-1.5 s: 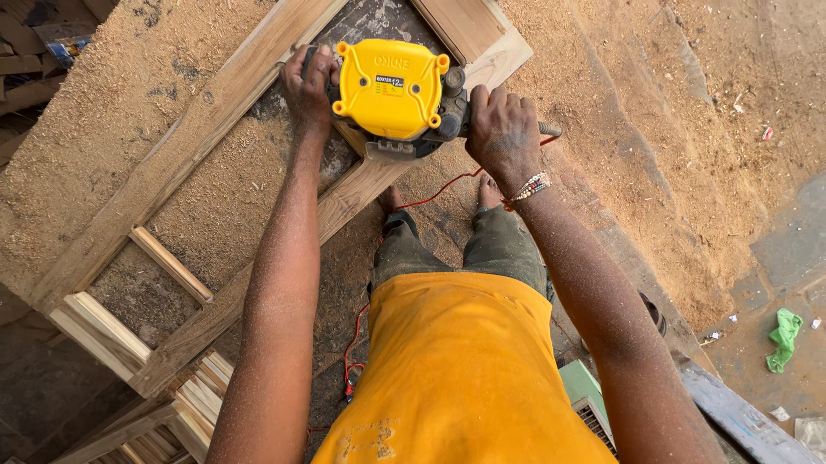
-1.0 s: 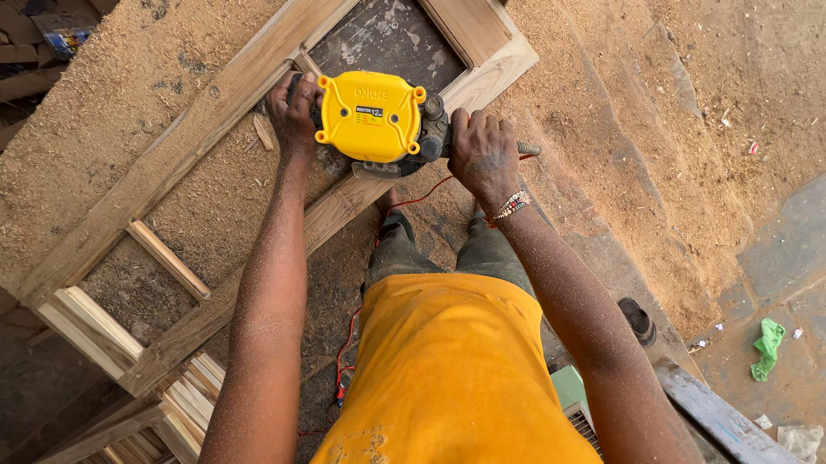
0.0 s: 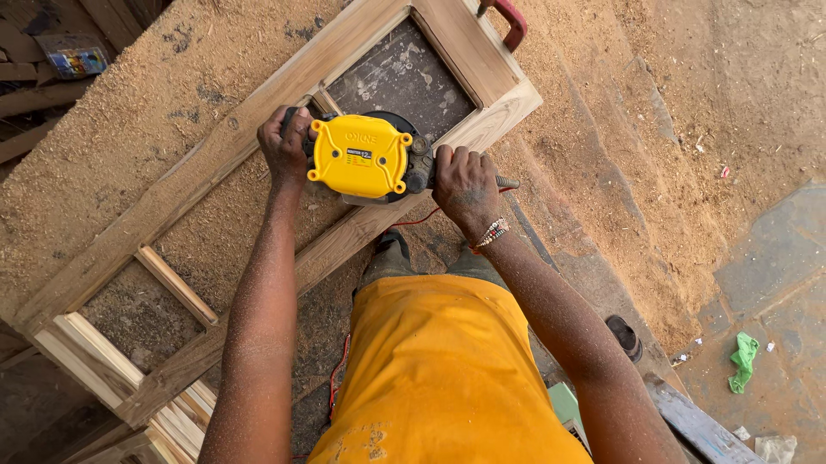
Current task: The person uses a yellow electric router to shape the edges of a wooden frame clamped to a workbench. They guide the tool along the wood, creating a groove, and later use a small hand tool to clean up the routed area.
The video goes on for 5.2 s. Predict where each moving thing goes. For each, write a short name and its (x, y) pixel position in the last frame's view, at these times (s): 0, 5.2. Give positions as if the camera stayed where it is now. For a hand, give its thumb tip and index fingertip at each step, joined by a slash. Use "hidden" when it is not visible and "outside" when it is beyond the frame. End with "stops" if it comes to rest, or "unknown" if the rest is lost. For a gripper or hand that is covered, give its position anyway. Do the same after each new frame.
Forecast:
yellow electric router: (365, 159) (382, 41)
right hand: (447, 168)/(452, 164) (450, 64)/(470, 53)

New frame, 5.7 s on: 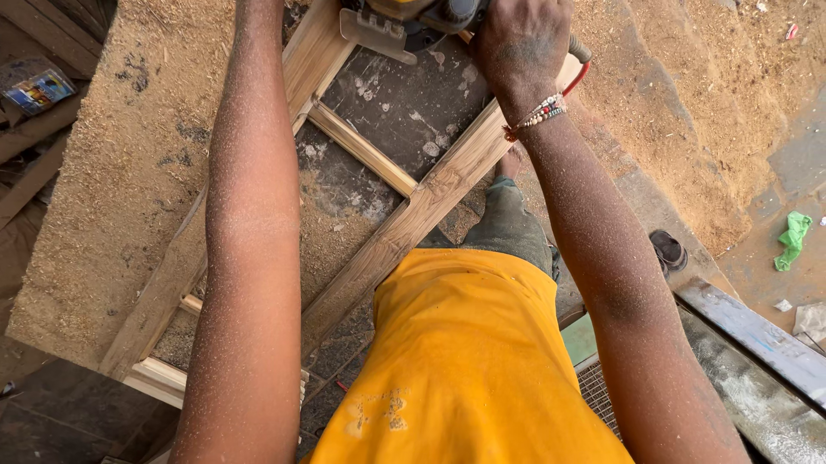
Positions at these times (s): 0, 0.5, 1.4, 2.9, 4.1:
yellow electric router: (407, 15) (326, 30) (326, 46) (390, 110) (340, 210)
right hand: (493, 12)/(505, 1) (435, 47)/(447, 39) (433, 65)/(438, 58) (489, 94)/(499, 79) (397, 161)/(392, 151)

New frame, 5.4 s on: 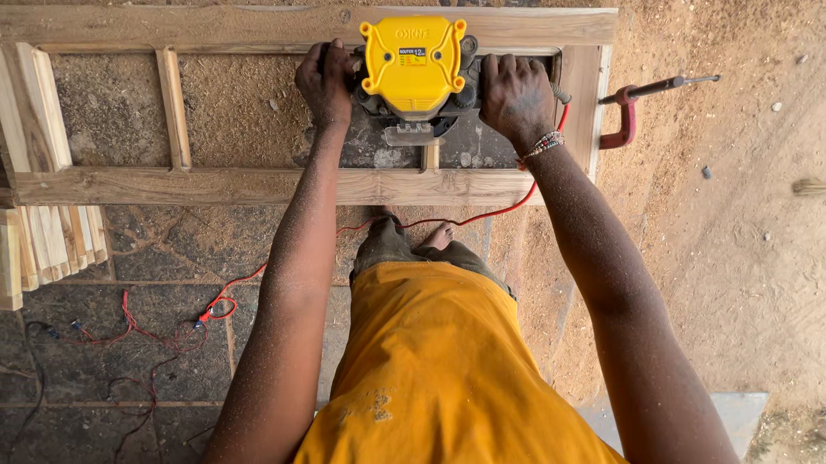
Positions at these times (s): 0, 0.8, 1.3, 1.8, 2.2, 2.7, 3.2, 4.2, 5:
yellow electric router: (413, 77) (401, 44) (407, 60) (408, 71) (409, 91) (418, 107) (361, 118) (172, 157) (106, 127)
left hand: (335, 41)/(345, 58) (313, 3)/(313, 13) unknown
right hand: (491, 96)/(497, 64) (480, 49)/(484, 18) (486, 53)/(491, 37) (488, 68)/(492, 61) (483, 101)/(489, 67) (489, 115)/(490, 103) (428, 121)/(435, 111) (230, 127)/(240, 121) (174, 112)/(175, 104)

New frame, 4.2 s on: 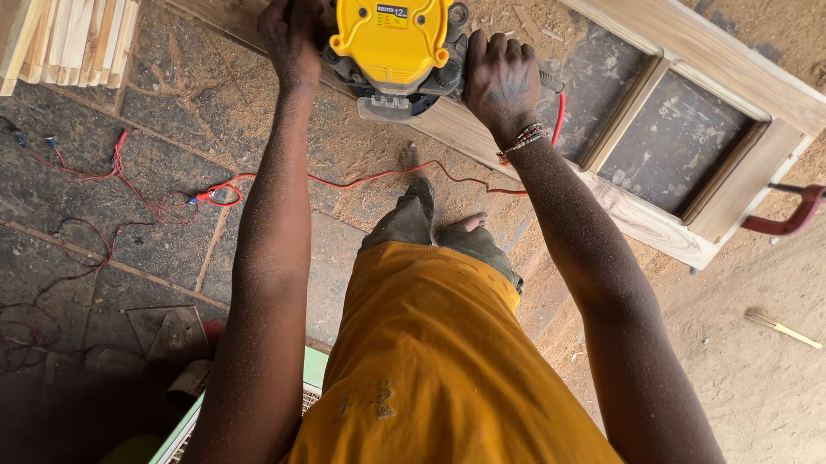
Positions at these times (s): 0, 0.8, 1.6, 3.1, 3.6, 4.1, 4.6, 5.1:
yellow electric router: (391, 52) outside outside (589, 47) (722, 96) (772, 62) outside outside
left hand: outside/(313, 7) outside outside outside unknown
right hand: (469, 57)/(486, 57) (417, 1)/outside outside (607, 124)/(628, 117) (715, 168)/(735, 171) (754, 139)/(785, 127) outside outside

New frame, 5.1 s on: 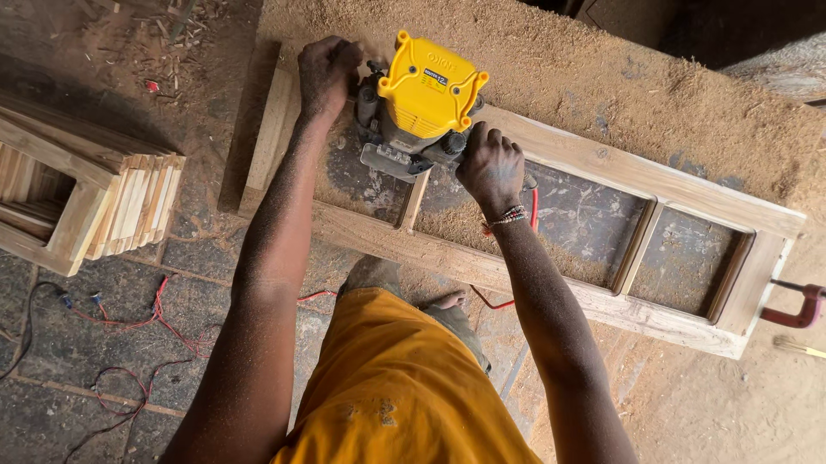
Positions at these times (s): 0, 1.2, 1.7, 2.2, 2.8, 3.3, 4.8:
yellow electric router: (418, 106) (368, 46) (317, 24) (321, 30) (296, 31) (293, 36) (299, 70)
left hand: (359, 45)/(356, 63) outside unknown
right hand: (474, 150)/(482, 143) (422, 90)/(429, 95) (382, 40)/(393, 38) (390, 42)/(406, 45) (385, 69)/(394, 64) (376, 73)/(384, 73) (371, 106)/(381, 99)

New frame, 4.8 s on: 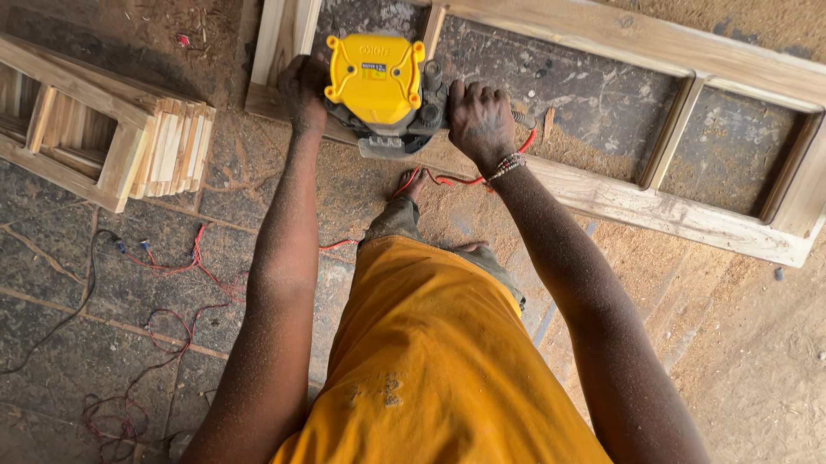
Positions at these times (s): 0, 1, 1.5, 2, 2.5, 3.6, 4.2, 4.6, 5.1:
yellow electric router: (381, 90) (433, 26) outside outside (439, 31) (435, 73) (302, 282) (317, 338) (459, 399)
left hand: (315, 59)/(321, 75) outside/(369, 6) outside outside outside/(372, 15) (346, 28)/(350, 48) (227, 316)/(224, 327) (237, 366)/(247, 357) (393, 367)/(417, 372)
right hand: (457, 106)/(466, 96) (510, 42)/(519, 31) outside outside (504, 46)/(515, 43) (502, 88)/(499, 46) (376, 251)/(382, 243) (386, 326)/(384, 314) (518, 417)/(519, 409)

